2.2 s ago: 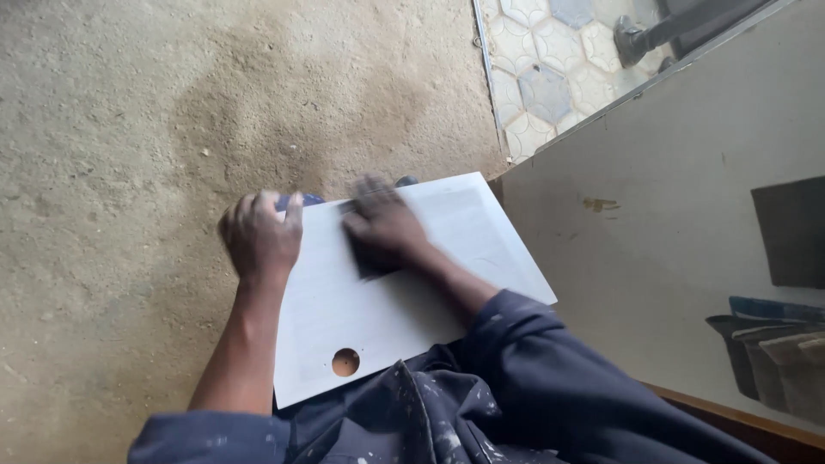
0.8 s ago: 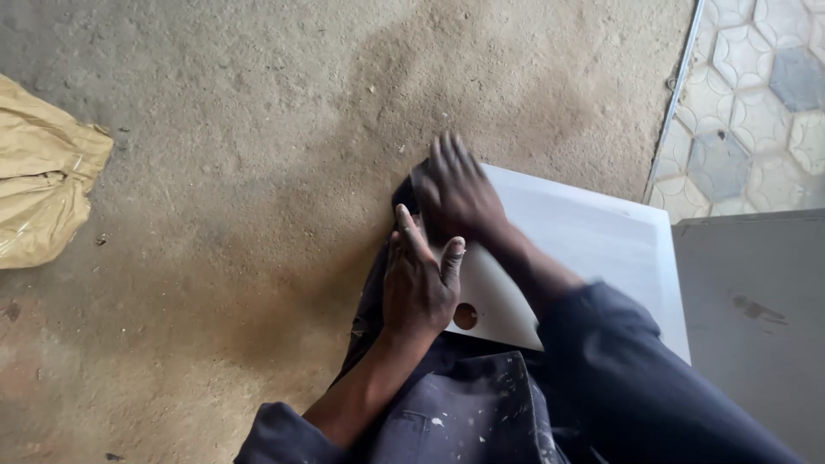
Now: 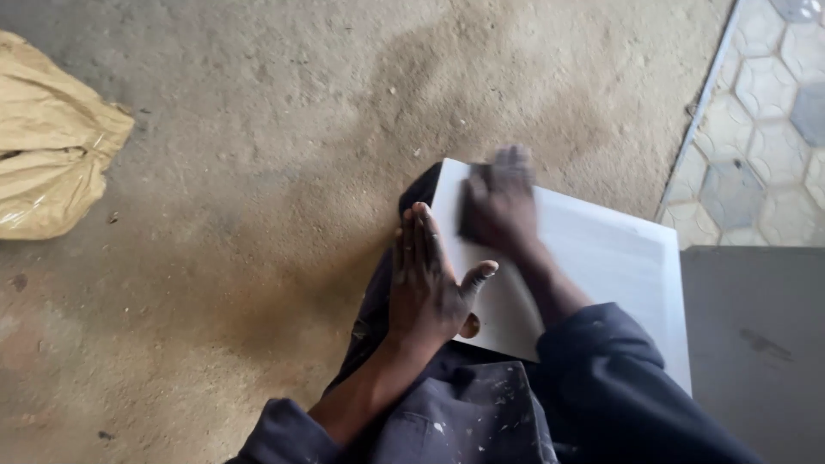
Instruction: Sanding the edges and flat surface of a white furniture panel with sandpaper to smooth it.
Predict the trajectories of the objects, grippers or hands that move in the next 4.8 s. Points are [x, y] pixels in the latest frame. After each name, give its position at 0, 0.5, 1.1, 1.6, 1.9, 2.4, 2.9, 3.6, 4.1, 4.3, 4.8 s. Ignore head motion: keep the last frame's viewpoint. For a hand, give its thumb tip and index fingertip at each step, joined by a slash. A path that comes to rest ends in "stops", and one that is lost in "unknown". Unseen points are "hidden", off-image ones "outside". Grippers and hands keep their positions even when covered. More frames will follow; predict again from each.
white furniture panel: [554, 273] [554, 278] [534, 262] [526, 266] [525, 267] [529, 266] [532, 262] [529, 263] [560, 263] [543, 258] [527, 250]
folded grey sandpaper: [491, 206] [507, 220] [606, 239] [632, 265] [548, 288] [614, 304] [651, 320] [481, 277] [461, 260] [462, 268] [483, 276]
left hand: [499, 267]/[422, 209] [501, 280]/[450, 224] [529, 165]/[508, 176] [535, 181]/[508, 178] [541, 168]/[506, 179] [546, 163]/[509, 173] [547, 155]/[514, 174] [540, 165]/[515, 174] [550, 258]/[510, 205] [513, 241]/[495, 211] [533, 260]/[524, 217]
right hand: [468, 180]/[493, 155] [483, 192]/[509, 168] [592, 209]/[614, 194] [618, 236]/[648, 219] [528, 269]/[533, 242] [588, 281]/[601, 254] [640, 288]/[678, 268] [468, 240]/[489, 203] [621, 232]/[630, 210] [630, 240]/[641, 221] [655, 286]/[669, 268]

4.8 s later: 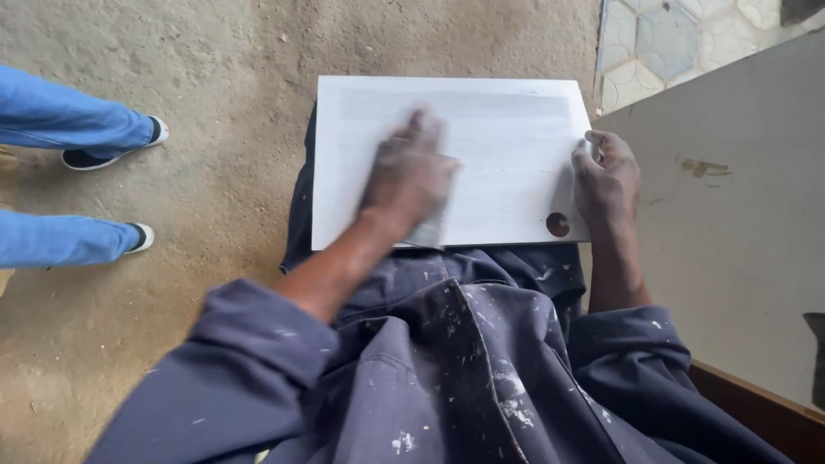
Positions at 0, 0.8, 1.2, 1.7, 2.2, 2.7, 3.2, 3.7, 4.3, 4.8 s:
white furniture panel: [455, 160] [460, 160] [465, 155] [466, 140] [467, 138] [466, 134] [465, 129] [469, 131] [466, 132] [483, 127]
folded grey sandpaper: [410, 196] [494, 195] [523, 176] [593, 143] [548, 191] [601, 186] [535, 189] [592, 185] [605, 176] [542, 185]
left hand: [450, 163]/[432, 124] [455, 154]/[413, 120] [458, 209]/[421, 140] [490, 228]/[475, 142] [490, 158]/[490, 150] [494, 142]/[487, 143] [502, 130]/[485, 147] [502, 125]/[479, 151] [504, 126]/[479, 145] [514, 119]/[463, 157]
right hand: [580, 152]/[592, 132] [513, 201]/[536, 189] [525, 188]/[582, 143] [622, 157]/[618, 140] [535, 223]/[519, 210] [576, 206]/[560, 203] [513, 217]/[496, 209] [554, 206]/[543, 199] [584, 198]/[572, 195] [509, 216]/[501, 218]

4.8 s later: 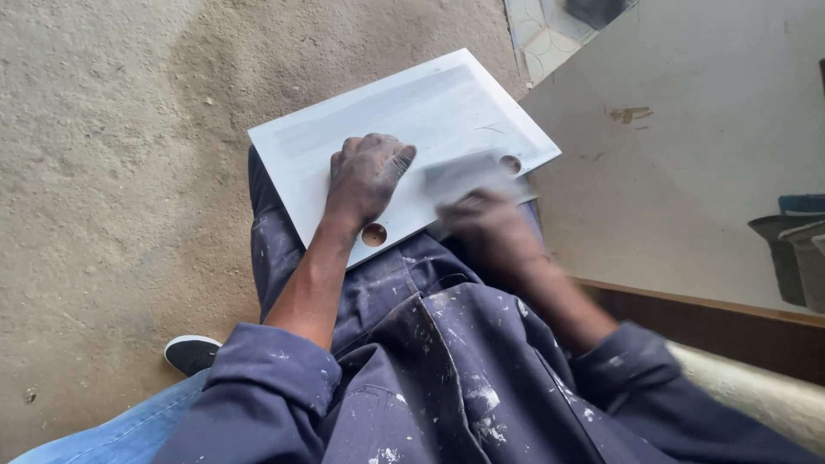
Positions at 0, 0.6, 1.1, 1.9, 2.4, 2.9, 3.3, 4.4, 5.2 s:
white furniture panel: [397, 152] [395, 163] [399, 154] [390, 158] [392, 191] [390, 196] [390, 204] [386, 192] [359, 205]
folded grey sandpaper: [474, 188] [497, 140] [494, 147] [455, 162] [467, 183] [446, 194] [407, 179] [449, 146] [368, 190]
left hand: [422, 138]/[389, 184] [457, 227]/[457, 195] [435, 207]/[416, 171] [318, 127]/[270, 117] [303, 138]/[285, 127] [360, 137]/[355, 118] [330, 117]/[332, 122] [342, 233]/[279, 205] [300, 295]/[277, 247]
right hand: [452, 226]/[447, 229] [500, 163]/[484, 148] [469, 175]/[460, 157] [426, 165]/[448, 124] [418, 159]/[465, 128] [406, 174]/[433, 128] [384, 165]/[387, 131] [415, 142]/[443, 110] [373, 228]/[359, 197]

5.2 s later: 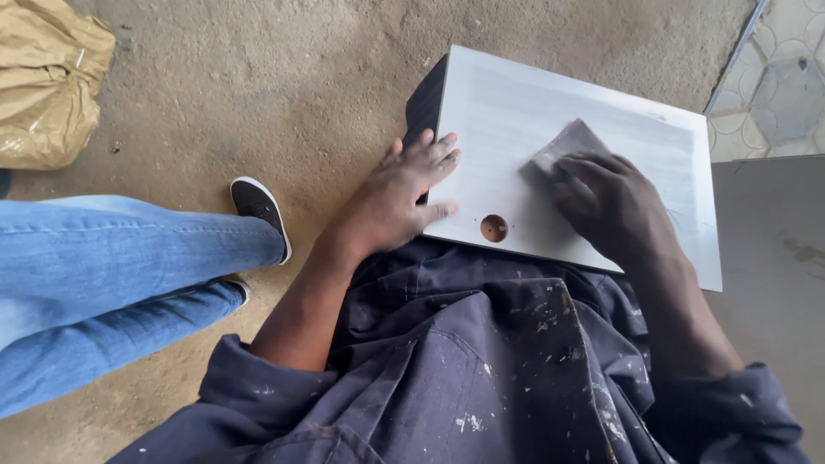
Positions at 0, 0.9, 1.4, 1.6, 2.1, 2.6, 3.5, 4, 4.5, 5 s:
white furniture panel: [574, 168] [589, 169] [590, 162] [589, 163] [582, 167] [571, 165] [551, 180] [552, 177] stops
folded grey sandpaper: [576, 160] [512, 157] [537, 161] [507, 182] [483, 177] [514, 196] [672, 241] [636, 190] [589, 176] [595, 176]
left hand: [457, 209]/[458, 154] [527, 111]/[510, 24] [542, 109]/[509, 38] [540, 105]/[510, 37] [551, 60]/[525, 56] [549, 86]/[524, 44] [586, 117]/[557, 84] [596, 106]/[580, 88] [550, 97]/[526, 73] [543, 100]/[495, 62]
right hand: [553, 196]/[558, 160] [501, 146]/[488, 134] [520, 209]/[494, 185] [492, 234]/[472, 215] [458, 244]/[429, 195] [473, 247]/[465, 191] [625, 225]/[667, 209] [595, 179]/[637, 157] [538, 188]/[578, 149] [542, 175]/[586, 149]

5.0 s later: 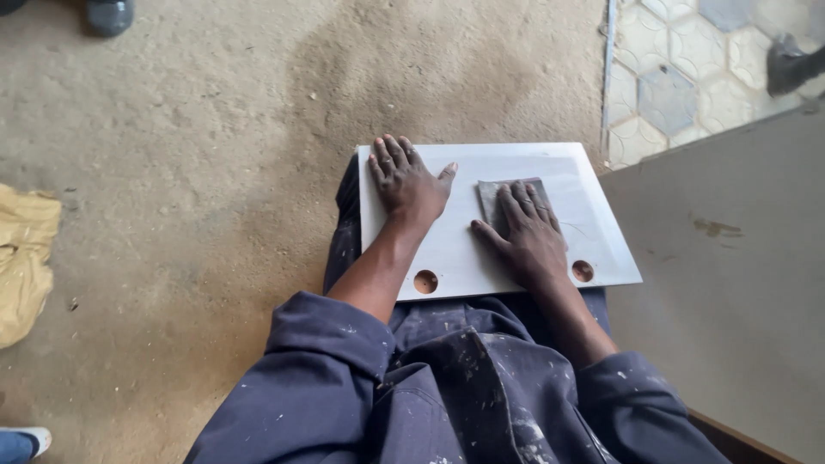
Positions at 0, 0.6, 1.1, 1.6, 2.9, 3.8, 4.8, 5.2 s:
white furniture panel: [485, 217] [490, 211] [492, 212] [493, 209] [485, 206] [490, 205] [489, 201] [486, 198]
folded grey sandpaper: [516, 214] [514, 211] [517, 212] [520, 209] [523, 203] [533, 202] [531, 200] [538, 205]
left hand: [452, 163]/[403, 142] [446, 166]/[394, 144] [476, 208]/[440, 175] [476, 222]/[451, 184] [473, 163]/[467, 144] [482, 160]/[467, 137] [476, 155]/[469, 136] [495, 161]/[496, 150]
right hand: [471, 227]/[502, 192] [473, 221]/[503, 189] [474, 221]/[507, 188] [477, 217]/[508, 186] [483, 214]/[507, 180] [487, 209]/[511, 176] [488, 208]/[513, 174] [492, 216]/[506, 183]

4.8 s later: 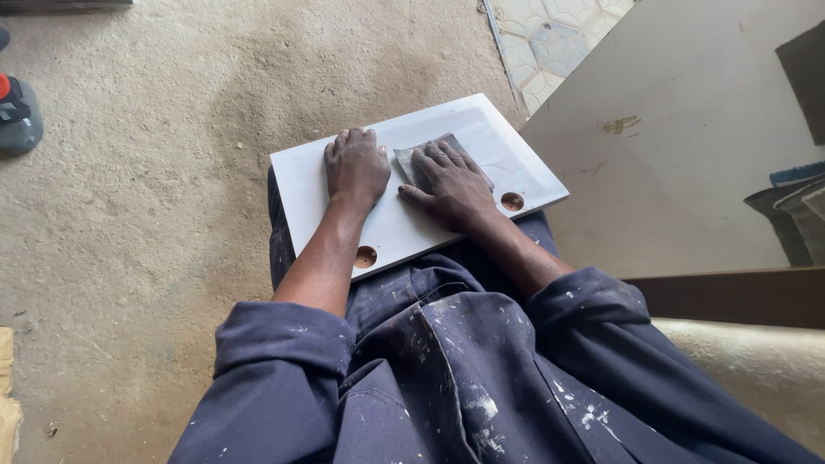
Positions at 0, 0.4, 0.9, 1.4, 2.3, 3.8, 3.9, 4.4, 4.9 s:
white furniture panel: [410, 186] [400, 183] [401, 189] [402, 186] [397, 192] stops
folded grey sandpaper: [437, 170] [444, 172] [541, 163] [544, 164] [535, 170] [529, 163] stops
left hand: [379, 149]/[370, 135] [391, 147]/[394, 137] [485, 209]/[490, 184] [502, 218]/[505, 212] [508, 214]/[512, 215] [517, 244]/[526, 223] [517, 239]/[521, 229] [489, 242]/[493, 230] [509, 212]/[501, 187]
right hand: [399, 189]/[415, 154] [405, 195]/[411, 164] [566, 176]/[542, 172] [565, 198]/[543, 180] [557, 186]/[550, 177] [537, 193]/[536, 186] [536, 193]/[536, 189] [535, 192]/[536, 192] [545, 186]/[541, 181]

